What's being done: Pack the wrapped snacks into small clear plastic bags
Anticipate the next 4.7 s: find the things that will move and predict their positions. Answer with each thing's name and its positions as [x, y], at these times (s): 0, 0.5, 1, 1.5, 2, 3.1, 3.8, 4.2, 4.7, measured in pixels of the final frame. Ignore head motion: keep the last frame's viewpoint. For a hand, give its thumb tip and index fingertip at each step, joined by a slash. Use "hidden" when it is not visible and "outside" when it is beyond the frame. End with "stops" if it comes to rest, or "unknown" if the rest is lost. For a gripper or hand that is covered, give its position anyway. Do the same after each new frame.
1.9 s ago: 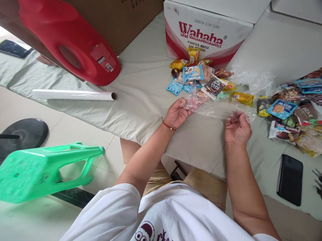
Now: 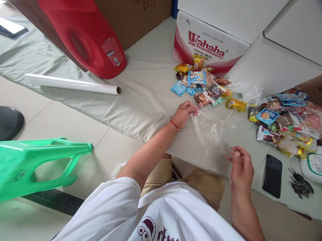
clear plastic wrap sheet: [211, 129] [209, 130] [210, 134] [198, 133] [198, 133] [202, 134] stops
yellow wrapped snack: [235, 104] [235, 104] [235, 104] [235, 104] [235, 104] [235, 104] [234, 109] [232, 132] [198, 130]
left hand: [197, 108]/[193, 108] [202, 129]/[206, 107] [196, 118]/[191, 126] [171, 123]/[169, 120] [187, 130]/[189, 122] [183, 130]/[187, 121] stops
right hand: [229, 152]/[231, 147] [210, 127]/[209, 128] [228, 143]/[227, 143] [230, 143]/[230, 141] [216, 160]/[213, 156] [200, 168]/[195, 158] [233, 110]/[239, 109] [233, 136]/[236, 129] [203, 136]/[201, 124]

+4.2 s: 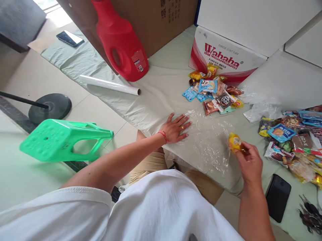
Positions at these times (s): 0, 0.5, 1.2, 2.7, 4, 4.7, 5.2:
yellow wrapped snack: [234, 143] [201, 135] [202, 135] [202, 135] [202, 135] [202, 140] [199, 143]
left hand: [188, 134]/[192, 123] [188, 134]/[192, 123] [187, 133]/[191, 123] [185, 142]/[198, 140] [185, 124]/[181, 128] [183, 123]/[180, 126] [182, 123]/[179, 126]
right hand: [235, 148]/[240, 141] [205, 141]/[205, 130] [206, 164]/[203, 157] [212, 133]/[210, 135] [219, 179]/[210, 171] [205, 145]/[204, 136] [200, 149]/[202, 140]

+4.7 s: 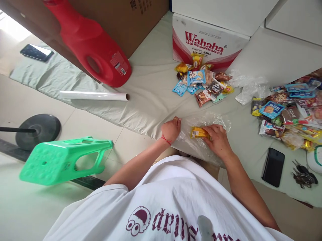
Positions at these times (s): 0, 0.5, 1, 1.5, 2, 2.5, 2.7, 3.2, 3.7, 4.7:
clear plastic wrap sheet: [205, 134] [205, 134] [200, 135] [199, 135] [197, 132] [198, 129] [198, 129] [195, 129] [195, 128] [194, 132]
yellow wrapped snack: [200, 133] [198, 136] [200, 134] [202, 131] [202, 131] [202, 131] [202, 131] [202, 131] [202, 131] [191, 132]
left hand: [179, 119]/[177, 123] [178, 119]/[176, 123] [170, 127]/[171, 122] [166, 127]/[172, 119] [180, 153]/[189, 147] [180, 132]/[179, 139] [176, 128]/[174, 135] [170, 128]/[169, 122] [180, 133]/[190, 129] [181, 125]/[174, 115]
right hand: [204, 136]/[202, 128] [200, 141]/[200, 132] [206, 145]/[208, 132] [219, 156]/[214, 152] [212, 126]/[210, 127] [213, 125]/[212, 128] [215, 125]/[214, 127] [214, 116]/[212, 113] [193, 113]/[192, 113] [198, 144]/[188, 139]

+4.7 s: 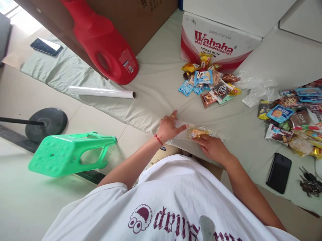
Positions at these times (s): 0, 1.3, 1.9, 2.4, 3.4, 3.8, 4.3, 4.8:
clear plastic wrap sheet: [199, 133] [205, 134] [204, 129] [195, 127] [202, 132] [202, 132] [213, 137] [241, 138]
yellow wrapped snack: [198, 133] [207, 135] [207, 129] [197, 126] [204, 131] [205, 131] [215, 136] [241, 138]
left hand: [186, 125]/[179, 115] [199, 133]/[194, 120] [199, 136]/[199, 128] [194, 122]/[191, 131] [196, 124]/[196, 136] [196, 124]/[196, 137] [197, 137]/[192, 134] [161, 119]/[161, 118]
right hand: [202, 145]/[192, 139] [216, 131]/[217, 134] [202, 136]/[197, 132] [204, 140]/[200, 134] [204, 135]/[200, 138] [204, 134]/[200, 134] [218, 140]/[215, 140] [245, 150]/[249, 141]

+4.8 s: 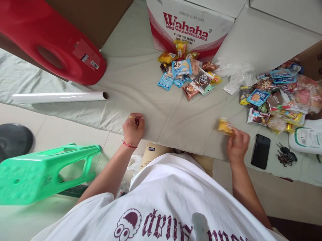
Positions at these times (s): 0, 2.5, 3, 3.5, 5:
clear plastic wrap sheet: [225, 127] [281, 142] stops
yellow wrapped snack: [225, 127] [281, 142] stops
clear plastic wrap sheet: [229, 68] [229, 68] [230, 67] [230, 66] [187, 129]
left hand: [142, 120]/[142, 118] [146, 125]/[149, 125] [145, 125]/[149, 126] [146, 125]/[150, 126] [186, 132]/[184, 128]
right hand: [230, 137]/[233, 129] [247, 100]/[246, 98] unknown

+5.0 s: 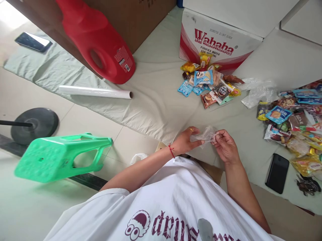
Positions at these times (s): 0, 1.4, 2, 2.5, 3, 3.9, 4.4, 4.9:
clear plastic wrap sheet: [205, 136] [200, 127] [205, 128] [198, 130] [200, 124] [205, 126] [208, 135] [210, 132]
left hand: [202, 139]/[199, 135] [172, 110]/[174, 114] [183, 116]/[184, 120] [179, 117]/[181, 122] [179, 104]/[178, 105] [190, 130]/[187, 121] [185, 122]/[185, 121] [192, 129]/[189, 124]
right hand: [217, 136]/[217, 136] [221, 141]/[222, 142] [195, 137]/[201, 129] [203, 133]/[203, 133] [224, 126]/[228, 129] [225, 127]/[227, 130] [232, 127]/[236, 131] [214, 145]/[212, 145]

